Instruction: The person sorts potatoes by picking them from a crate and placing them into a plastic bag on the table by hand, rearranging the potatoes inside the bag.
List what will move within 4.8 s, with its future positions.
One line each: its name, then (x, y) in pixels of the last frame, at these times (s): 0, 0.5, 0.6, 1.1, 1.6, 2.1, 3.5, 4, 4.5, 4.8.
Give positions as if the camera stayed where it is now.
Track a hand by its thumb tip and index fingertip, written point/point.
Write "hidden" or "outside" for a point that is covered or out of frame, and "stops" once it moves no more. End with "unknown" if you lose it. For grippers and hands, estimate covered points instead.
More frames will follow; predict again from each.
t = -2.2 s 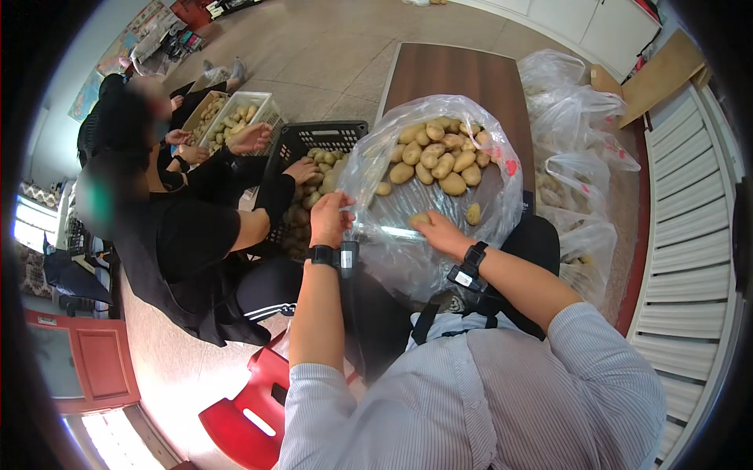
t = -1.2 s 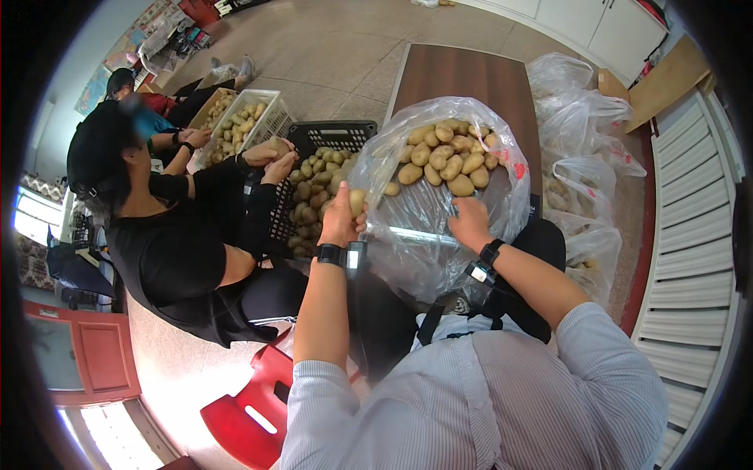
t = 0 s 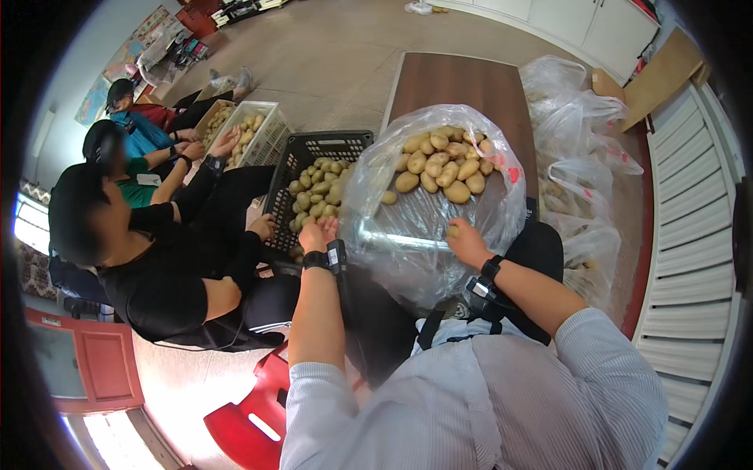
small yellow potato: (453, 231) (406, 221) (392, 221) (347, 201) (325, 213) (321, 213) hidden hidden hidden hidden
left hand: (310, 216)/(317, 215) (368, 200)/(378, 208) (376, 202)/(388, 212) (337, 195)/(343, 197) (316, 207)/(321, 207) (314, 209)/(320, 210) (309, 203)/(313, 207) (352, 184)/(356, 187) (381, 195)/(385, 204) (379, 196)/(384, 203)
right hand: (450, 237)/(451, 223) (402, 221)/(408, 222) (392, 219)/(396, 218) (421, 258)/(434, 254) (428, 260)/(434, 267) (443, 228)/(446, 240) (435, 253)/(442, 253) (434, 190)/(434, 172) (429, 182)/(423, 176) (434, 179)/(430, 163)

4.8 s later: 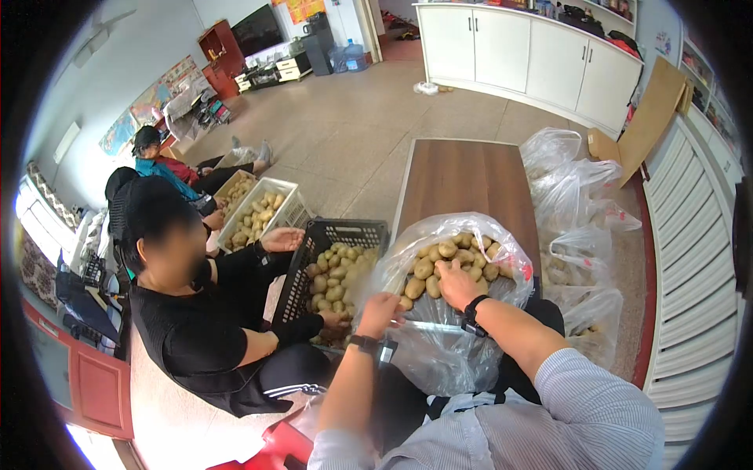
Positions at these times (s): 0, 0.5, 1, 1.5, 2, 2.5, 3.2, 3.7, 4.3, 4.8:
yellow potato: (444, 269) (415, 294) (387, 295) (339, 308) hidden hidden hidden hidden hidden hidden
yellow potato: hidden hidden hidden (452, 279) (453, 279) (454, 280) (436, 285) (413, 298) (344, 295) (332, 306)
left hand: (397, 298)/(400, 303) (406, 295)/(407, 297) (373, 282)/(388, 289) (325, 295)/(337, 295) (319, 302)/(328, 303) (339, 290)/(342, 290) (389, 292)/(390, 293) (400, 296)/(403, 302) (339, 290)/(347, 289) (324, 300)/(333, 302)
right hand: (444, 280)/(441, 266) (419, 301)/(412, 295) (440, 294)/(441, 280) (451, 294)/(446, 283) (451, 298)/(445, 287) (449, 296)/(443, 285) (436, 295)/(440, 279) (411, 306)/(411, 298) (457, 312)/(457, 301) (463, 312)/(458, 302)

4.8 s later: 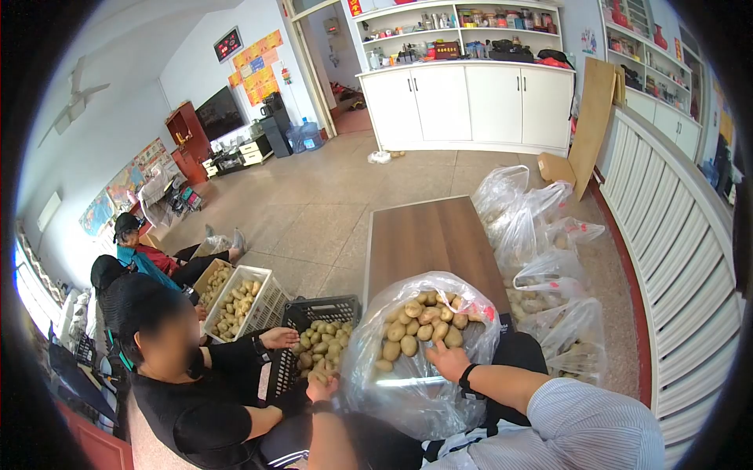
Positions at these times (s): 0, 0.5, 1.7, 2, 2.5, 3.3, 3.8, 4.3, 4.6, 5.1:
large yellow potato: (432, 352) (433, 356) (388, 369) (383, 364) (335, 357) (319, 375) hidden hidden hidden hidden
oval yellow potato: (440, 331) (440, 331) (440, 331) (440, 331) (440, 333) (431, 352) (431, 367) (423, 360) (395, 358) (382, 366)
left hand: (312, 372)/(321, 373) (310, 377)/(317, 377) (376, 357)/(381, 362) (371, 357)/(381, 361) (343, 363)/(331, 357) (316, 372)/(318, 376) (321, 376)/(317, 379) (315, 365)/(322, 363) (352, 354)/(356, 355) (371, 359)/(378, 360)
right hand: (438, 360)/(432, 352) (441, 364)/(433, 355) (385, 362)/(387, 368) (397, 358)/(399, 356) (439, 351)/(439, 334) (440, 353)/(434, 347) (438, 367)/(431, 361) (426, 369)/(431, 360) (395, 363)/(403, 358) (385, 360)/(387, 360)

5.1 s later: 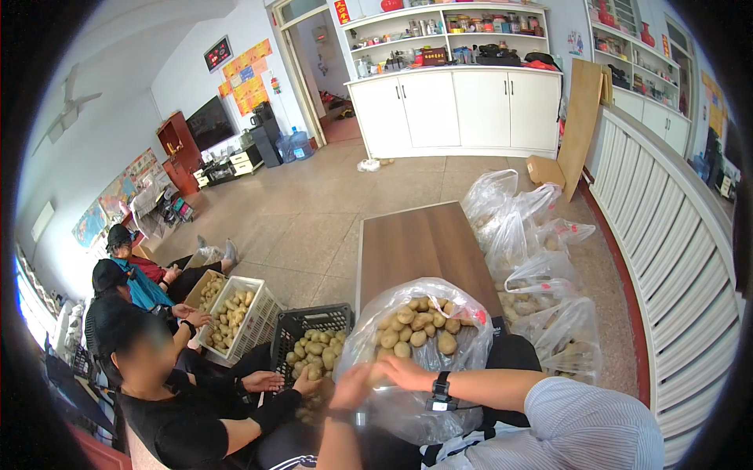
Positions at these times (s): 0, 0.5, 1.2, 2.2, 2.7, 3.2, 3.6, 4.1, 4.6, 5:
oval yellow potato: (376, 372) (347, 364) (314, 384) hidden hidden hidden hidden hidden hidden hidden
round yellow potato: (447, 342) (446, 341) (445, 341) (445, 349) (436, 343) (383, 365) (375, 368) (331, 364) (315, 375) (314, 381)
left hand: (365, 366)/(372, 366) (344, 369)/(344, 362) (305, 383)/(311, 382) (311, 374)/(313, 373) (350, 364)/(351, 364) (367, 363)/(375, 363) (361, 362)/(369, 363) (342, 368)/(329, 363) (307, 374)/(315, 373) (305, 376)/(314, 380)
right hand: (379, 367)/(381, 366) (426, 356)/(426, 346) (443, 353)/(442, 349) (445, 362)/(444, 353) (435, 351)/(440, 335) (383, 367)/(382, 354) (384, 359)/(379, 352) (429, 358)/(422, 345) (434, 335)/(432, 327) (444, 332)/(440, 319)

